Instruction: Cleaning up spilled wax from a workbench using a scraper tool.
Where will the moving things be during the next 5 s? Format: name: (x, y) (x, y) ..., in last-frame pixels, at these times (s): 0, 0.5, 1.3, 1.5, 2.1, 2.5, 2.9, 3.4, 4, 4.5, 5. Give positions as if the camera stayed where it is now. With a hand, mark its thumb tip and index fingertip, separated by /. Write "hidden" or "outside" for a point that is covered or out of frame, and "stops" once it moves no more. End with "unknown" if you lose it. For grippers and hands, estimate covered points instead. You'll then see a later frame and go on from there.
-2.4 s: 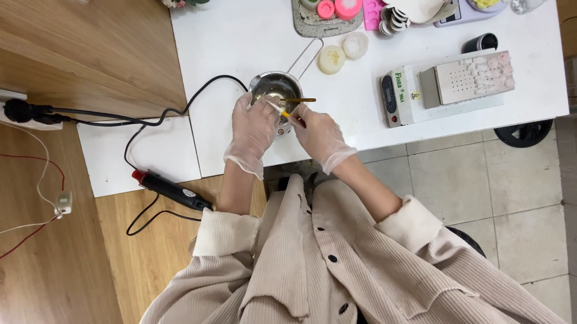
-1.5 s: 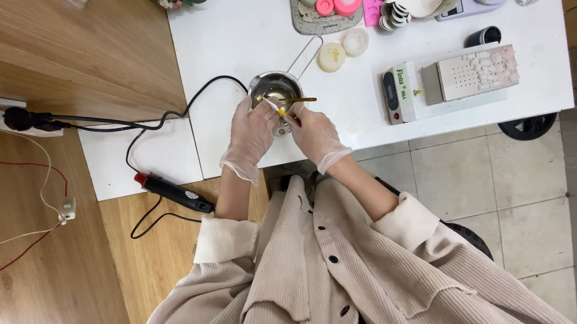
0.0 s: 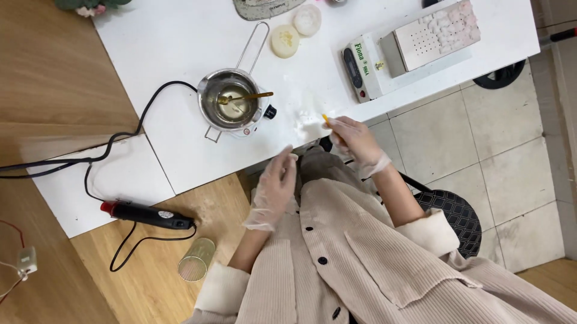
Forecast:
yellow-handled scraper: (325, 118) (345, 126) (353, 127) (350, 132) (334, 126) (333, 126) (332, 126) (330, 126) (280, 103) (243, 117) (251, 115)
left hand: (291, 161)/(287, 143) (330, 140)/(312, 114) (331, 142)/(311, 117) (332, 142)/(311, 116) (327, 144)/(316, 112) (330, 134)/(327, 110) (328, 135)/(326, 111) (331, 136)/(322, 107) (291, 122)/(251, 82) (219, 113)/(235, 103) (207, 109)/(241, 100)
right hand: (331, 123)/(323, 130) (351, 132)/(353, 130) (354, 135)/(358, 135) (352, 138)/(356, 139) (336, 133)/(339, 130) (335, 131)/(337, 129) (333, 133)/(335, 129) (329, 128)/(332, 127) (284, 105)/(296, 111) (253, 122)/(254, 113) (260, 116)/(264, 113)

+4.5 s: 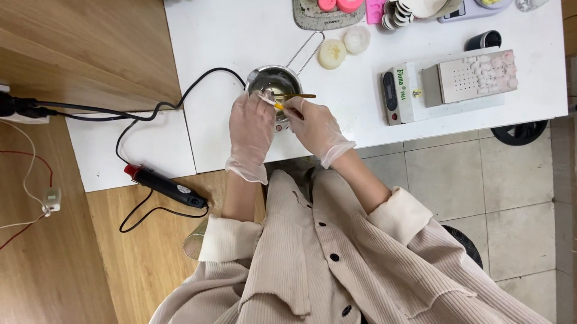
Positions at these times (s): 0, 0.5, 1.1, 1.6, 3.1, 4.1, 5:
yellow-handled scraper: (279, 106) (285, 108) (282, 110) (293, 103) (292, 120) (300, 122) (286, 125)
left hand: (254, 101)/(268, 97) (245, 94)/(275, 95) (236, 96)/(273, 94) (240, 93)/(266, 94) (263, 117)/(269, 133) (259, 119)/(269, 126) (259, 119)/(270, 129)
right hand: (288, 113)/(289, 106) (293, 110)/(296, 109) (291, 110)/(295, 109) (295, 110)/(300, 110) (296, 131)/(302, 129) (304, 133)/(308, 128) (291, 131)/(289, 137)

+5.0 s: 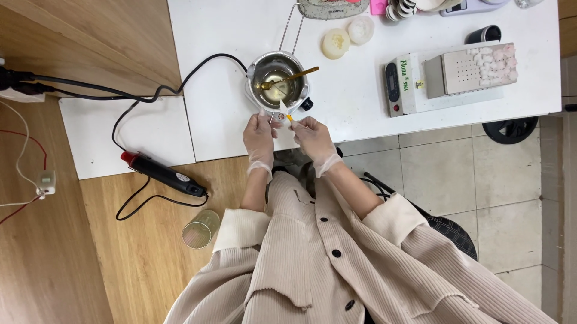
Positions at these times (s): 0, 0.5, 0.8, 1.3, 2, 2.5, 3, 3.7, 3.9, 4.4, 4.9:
yellow-handled scraper: (289, 117) (308, 135) (326, 133) (333, 136) (358, 137) (350, 132) (346, 112) (313, 74) (314, 80) (313, 86) (314, 94)
steel melting pot with wire handle: (277, 82) (278, 83) (277, 86) (274, 89) (260, 92) (267, 86) (277, 75) (267, 74) (269, 75) (268, 77) (275, 76)
left hand: (262, 110)/(273, 120) (267, 114)/(280, 122) (270, 118)/(282, 123) (235, 51)/(199, 38) (226, 17)/(235, 18) (200, 124)/(202, 116) (227, 119)/(234, 121) (223, 125)/(232, 130) (222, 124)/(232, 130) (219, 126)/(231, 132) (301, 150)/(293, 141)
right hand: (294, 123)/(292, 129) (314, 140)/(309, 148) (331, 138)/(326, 147) (338, 141)/(332, 150) (363, 145)/(355, 153) (356, 140)/(349, 148) (353, 119)/(350, 119) (321, 77)/(318, 72) (323, 79)/(320, 75) (322, 85)/(321, 82) (322, 92)/(321, 89)

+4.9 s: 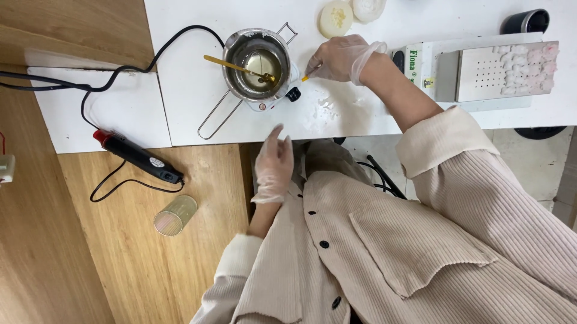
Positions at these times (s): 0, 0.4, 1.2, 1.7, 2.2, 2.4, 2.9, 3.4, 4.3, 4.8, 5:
yellow-handled scraper: (305, 78) (305, 87) (312, 91) (303, 88) (298, 94) (301, 101) (285, 73) (281, 62) (368, 117) (363, 118) (357, 114)
left hand: (286, 138)/(279, 128) (285, 111)/(291, 111) (288, 115)/(278, 94) (297, 117)/(285, 86) (297, 114)/(284, 84) (299, 116)/(287, 85) (256, 66)/(266, 57) (241, 62)/(267, 58) (333, 136)/(327, 117) (351, 122)/(341, 89) (347, 120)/(342, 91)
right hand: (312, 77)/(313, 73) (312, 88)/(311, 83) (317, 97)/(320, 96) (308, 93)/(310, 89) (298, 109)/(304, 94) (306, 109)/(309, 101) (294, 87)/(292, 68) (286, 75)/(285, 61) (370, 125)/(372, 123) (363, 123)/(365, 124) (357, 122)/(361, 122)

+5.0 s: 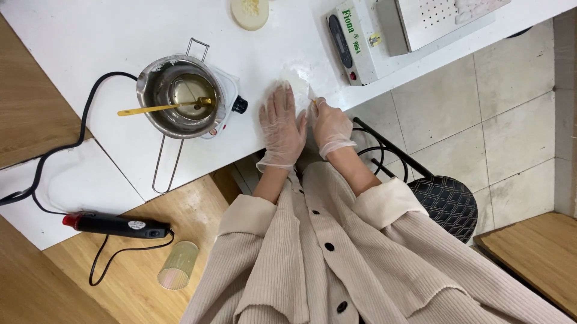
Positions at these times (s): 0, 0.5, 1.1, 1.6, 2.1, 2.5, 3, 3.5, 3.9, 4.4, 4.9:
yellow-handled scraper: (313, 99) hidden hidden hidden (280, 98) (208, 103) (205, 110) (207, 107) (217, 106) (218, 108) (211, 127)
left hand: (304, 113)/(285, 86) (309, 112)/(309, 82) (305, 107)/(300, 77) (303, 108)/(292, 75) (282, 111)/(257, 76) (170, 124)/(175, 86) (165, 116)/(188, 89) (165, 117)/(197, 88) (166, 113)/(196, 90) (159, 113)/(195, 92) (161, 110)/(199, 92)
right hand: (316, 109)/(321, 104) (313, 111)/(319, 108) (308, 108)/(312, 107) (304, 105)/(307, 104) (278, 102)/(290, 102) (216, 110)/(219, 100) (217, 116)/(203, 97) (217, 115)/(208, 96) (221, 114)/(223, 103) (225, 119)/(224, 108) (216, 130)/(221, 120)

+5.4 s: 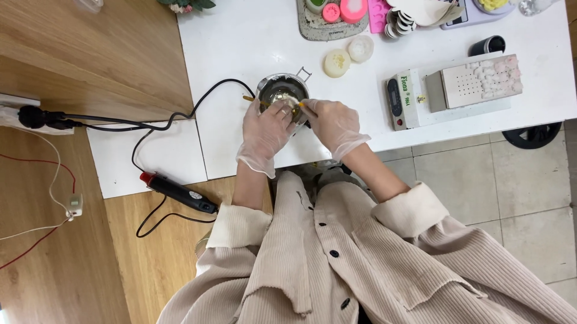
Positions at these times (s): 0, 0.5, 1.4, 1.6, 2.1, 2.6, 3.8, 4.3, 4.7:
yellow-handled scraper: (301, 105) (299, 110) (294, 109) (294, 113) (304, 103) (288, 105) (356, 94) (346, 101) (347, 105)
left hand: (258, 97)/(288, 97) (257, 100)/(286, 97) (252, 100)/(284, 95) (252, 99)/(284, 96) (245, 94)/(270, 92) (246, 93)/(257, 89) (344, 127)/(330, 102) (340, 117)/(332, 88) (340, 117)/(346, 93)
right hand: (302, 109)/(304, 106) (300, 115)/(305, 117) (298, 114)/(301, 114) (298, 116)/(304, 115) (305, 110)/(309, 113) (295, 110)/(297, 109) (361, 98)/(364, 98) (358, 109)/(358, 102) (355, 112)/(358, 109)

